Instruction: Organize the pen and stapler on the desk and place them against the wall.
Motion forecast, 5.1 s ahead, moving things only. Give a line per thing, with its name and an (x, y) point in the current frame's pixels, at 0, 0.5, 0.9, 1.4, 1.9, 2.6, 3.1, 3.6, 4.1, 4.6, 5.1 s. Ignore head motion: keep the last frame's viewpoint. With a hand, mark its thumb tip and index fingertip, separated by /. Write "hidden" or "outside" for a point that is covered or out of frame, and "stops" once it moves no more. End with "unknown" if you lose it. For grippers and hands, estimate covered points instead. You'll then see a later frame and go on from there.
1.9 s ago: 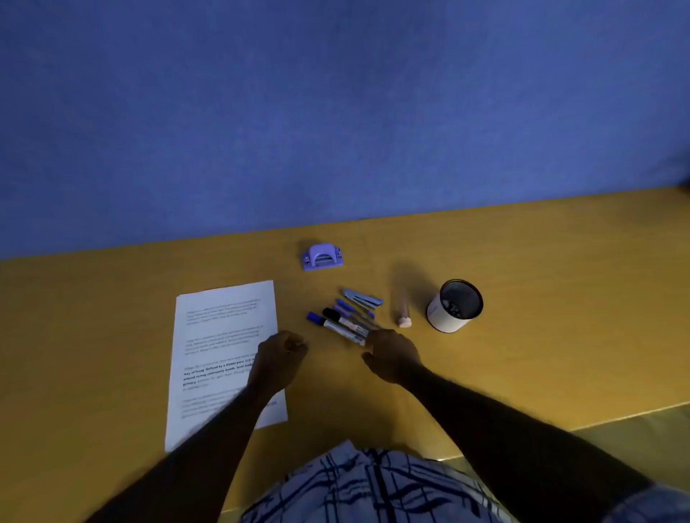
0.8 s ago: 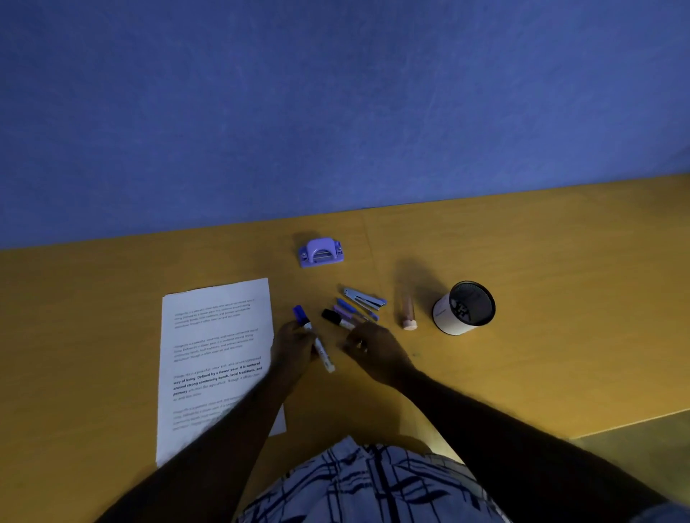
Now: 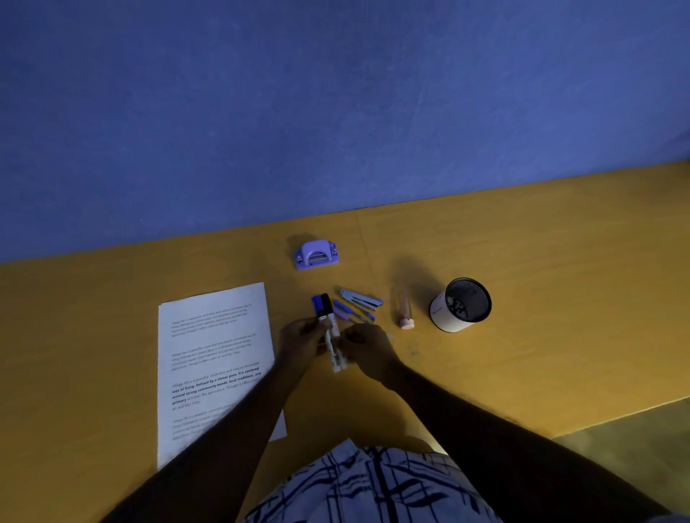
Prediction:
blue-capped white marker: (327, 334) (367, 271) (393, 225) (388, 227) stops
black-capped white marker: (334, 329) (373, 273) (398, 225) stops
purple-capped pen: (348, 319) (348, 319) (348, 319) (348, 319) (348, 319) (348, 319) (348, 319) (328, 320) (321, 334) (347, 300) (405, 232)
blue-capped pen: (353, 313) (353, 313) (353, 313) (353, 313) (353, 313) (353, 313) (353, 313) (353, 313) (350, 318) (351, 298) (409, 231)
left hand: (328, 322)/(335, 327) (356, 277)/(354, 276) (352, 291)/(350, 288) (353, 293)/(350, 290) (351, 298)/(346, 299) (331, 309)/(326, 307) (323, 328)/(318, 327) (333, 326)/(336, 333) (319, 319)/(322, 326) (343, 290)/(346, 290) (354, 280)/(354, 279)
right hand: (337, 338)/(339, 347) (361, 289)/(366, 291) (394, 236)/(401, 233) (392, 236)/(399, 235) (388, 239)/(401, 229) (377, 243)/(380, 233) (353, 326)/(363, 314) (334, 329)/(341, 334) (362, 318)/(367, 325) (351, 299)/(350, 302) (406, 234)/(404, 238)

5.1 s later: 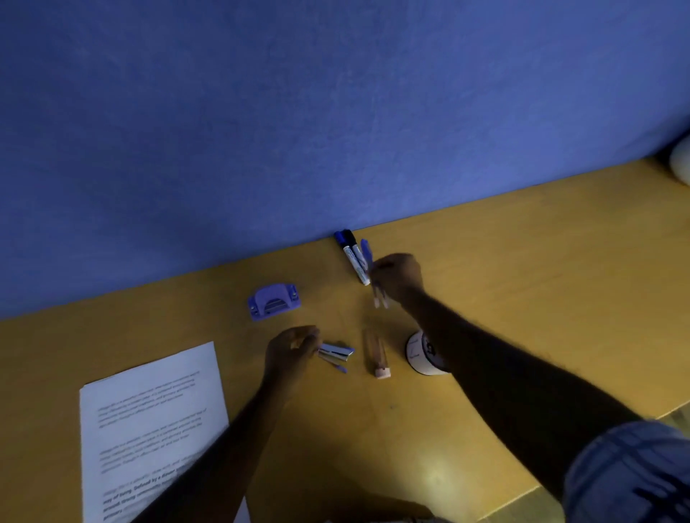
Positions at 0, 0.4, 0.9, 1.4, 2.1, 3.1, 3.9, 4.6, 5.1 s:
purple-capped pen: (371, 275) (364, 252) stops
blue-capped pen: (375, 272) (367, 247) (375, 254) (369, 253) stops
small blue stapler: (335, 353) (335, 353) (335, 353) (335, 353) (323, 341) (379, 234) (382, 242) stops
small clear tube with pink cap: (377, 355) (377, 355) (377, 355) (377, 355) (377, 355) (377, 355) (377, 355) (378, 292) (397, 255)
left hand: (317, 334)/(318, 332) (307, 352)/(307, 348) (305, 353)/(305, 347) (303, 360)/(302, 356) (296, 374)/(294, 368) (316, 349)/(312, 344) (312, 360)/(311, 352) (311, 371)/(309, 364) (315, 358)/(314, 350)
right hand: (372, 270)/(370, 275) (368, 244)/(371, 248) (377, 243)/(382, 246) (347, 276)/(348, 275) (326, 355)/(331, 336) (377, 243)/(389, 242) (356, 289)/(361, 282) (370, 318)/(376, 291) (400, 259)/(400, 248)

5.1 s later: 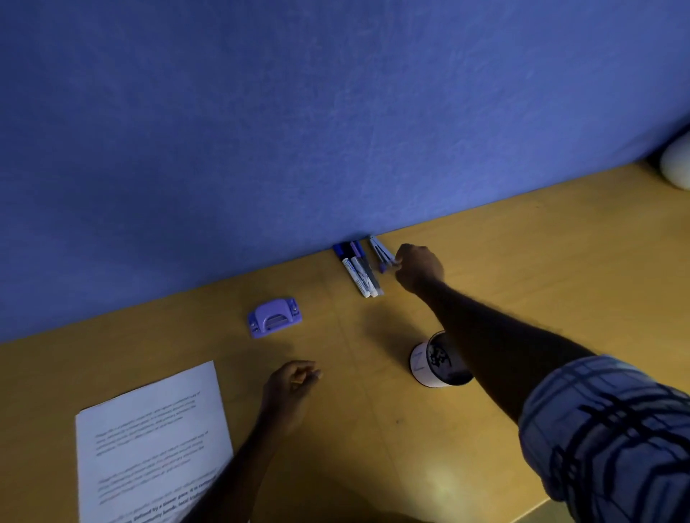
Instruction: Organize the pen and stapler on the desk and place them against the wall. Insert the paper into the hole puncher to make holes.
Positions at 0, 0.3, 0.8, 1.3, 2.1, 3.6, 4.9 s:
small clear tube with pink cap: (397, 265) (391, 280) (394, 281) (401, 277) stops
stack of printed paper: (156, 469) (156, 469) (156, 469) (156, 469) (156, 469) (180, 475) (222, 423)
left hand: (319, 374)/(317, 367) (321, 367)/(319, 359) (317, 369)/(315, 362) (297, 395)/(293, 382) (242, 492)/(236, 475) outside/(105, 507) outside/(147, 515)
right hand: (400, 270)/(400, 259) (398, 282)/(388, 270) (403, 279)/(393, 264) (368, 317)/(365, 299) (308, 454)/(306, 429) (184, 475)/(222, 450) (253, 467)/(255, 444)

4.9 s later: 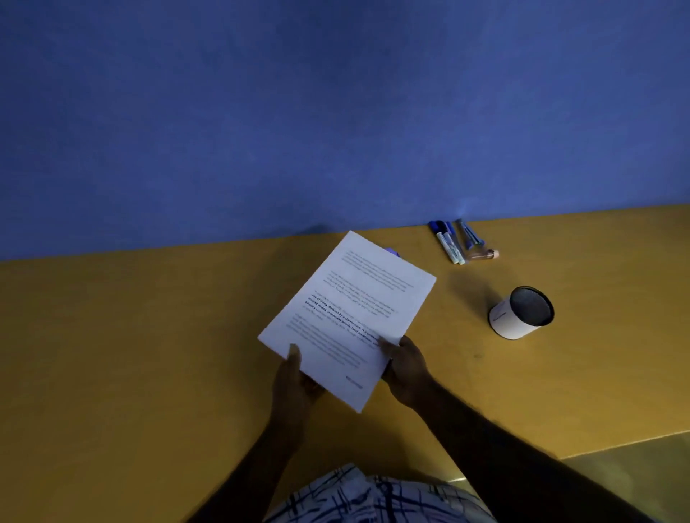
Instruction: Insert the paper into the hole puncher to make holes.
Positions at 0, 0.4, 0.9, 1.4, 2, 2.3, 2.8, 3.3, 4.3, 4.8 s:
stack of printed paper: (348, 316) (372, 328) (385, 340) (389, 327) (385, 321) (383, 315) (382, 311) (386, 310) stops
purple hole puncher: (392, 252) (392, 252) (392, 252) (392, 252) (392, 252) (392, 252) (392, 252) (392, 252) (382, 256) (381, 261)
left hand: (298, 347)/(314, 342) (339, 359)/(317, 339) (342, 341)/(340, 329) (344, 325)/(342, 312) (343, 321)/(339, 310) (340, 314)/(335, 308) (337, 307)/(333, 303) (341, 304)/(336, 301) stops
right hand: (375, 341)/(373, 333) (401, 358)/(404, 343) (456, 320)/(451, 324) (449, 312)/(445, 310) (448, 303)/(443, 300) (448, 297)/(444, 296) (445, 291)/(443, 290) (448, 290)/(444, 293) (381, 254)/(387, 252) (378, 260)/(389, 255)

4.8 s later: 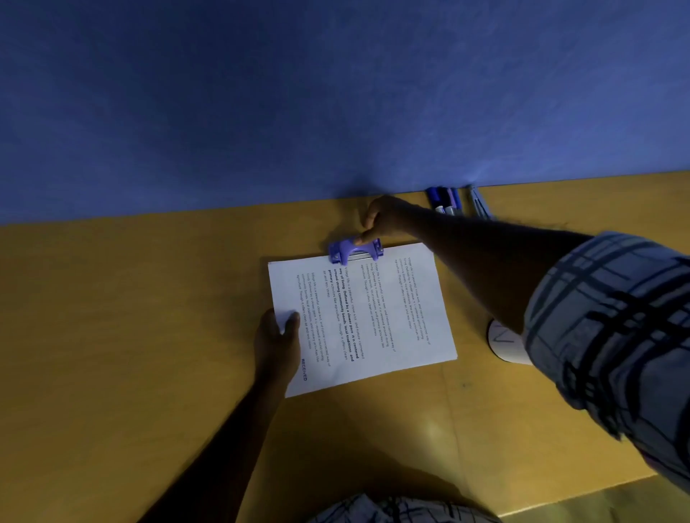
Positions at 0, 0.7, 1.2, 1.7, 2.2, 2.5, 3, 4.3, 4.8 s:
stack of printed paper: (360, 317) (363, 316) (364, 316) (363, 321) (362, 323) (364, 325) (367, 323) (368, 342) (359, 348)
purple hole puncher: (356, 250) (355, 249) (356, 252) (356, 252) (356, 252) (357, 255) (352, 255) (357, 259) (365, 265)
left hand: (297, 314)/(288, 311) (298, 312)/(288, 309) (300, 314)/(292, 311) (303, 330)/(293, 316) (303, 336)/(293, 323) (301, 333)/(292, 318) (299, 328)/(291, 314) (299, 345)/(295, 332) (288, 362)/(285, 347)
right hand: (352, 247)/(368, 235) (351, 245)/(373, 234) (379, 274)/(388, 242) (375, 305)/(383, 251) (375, 302)/(383, 254) (368, 271)/(371, 235) (367, 265)/(354, 237) (371, 268)/(363, 239) (430, 292)/(433, 291)

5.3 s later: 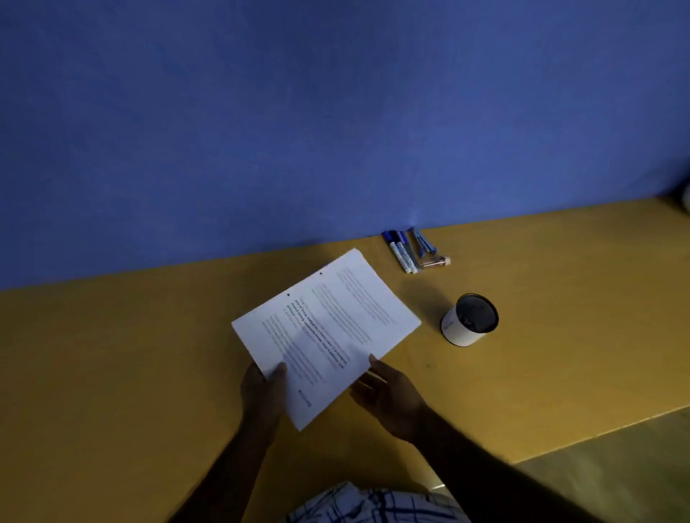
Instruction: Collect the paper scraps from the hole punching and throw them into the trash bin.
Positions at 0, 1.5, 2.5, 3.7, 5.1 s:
stack of printed paper: (325, 331) (344, 318) (320, 271) (347, 296) (365, 312)
left hand: (285, 366)/(279, 352) (312, 336)/(304, 314) (290, 307)/(275, 280) (287, 322)/(275, 307) (284, 325)/(234, 315)
right hand: (366, 361)/(355, 364) (379, 327)/(378, 300) (382, 336)/(379, 328) (401, 312)/(400, 293) (420, 309)/(419, 297)

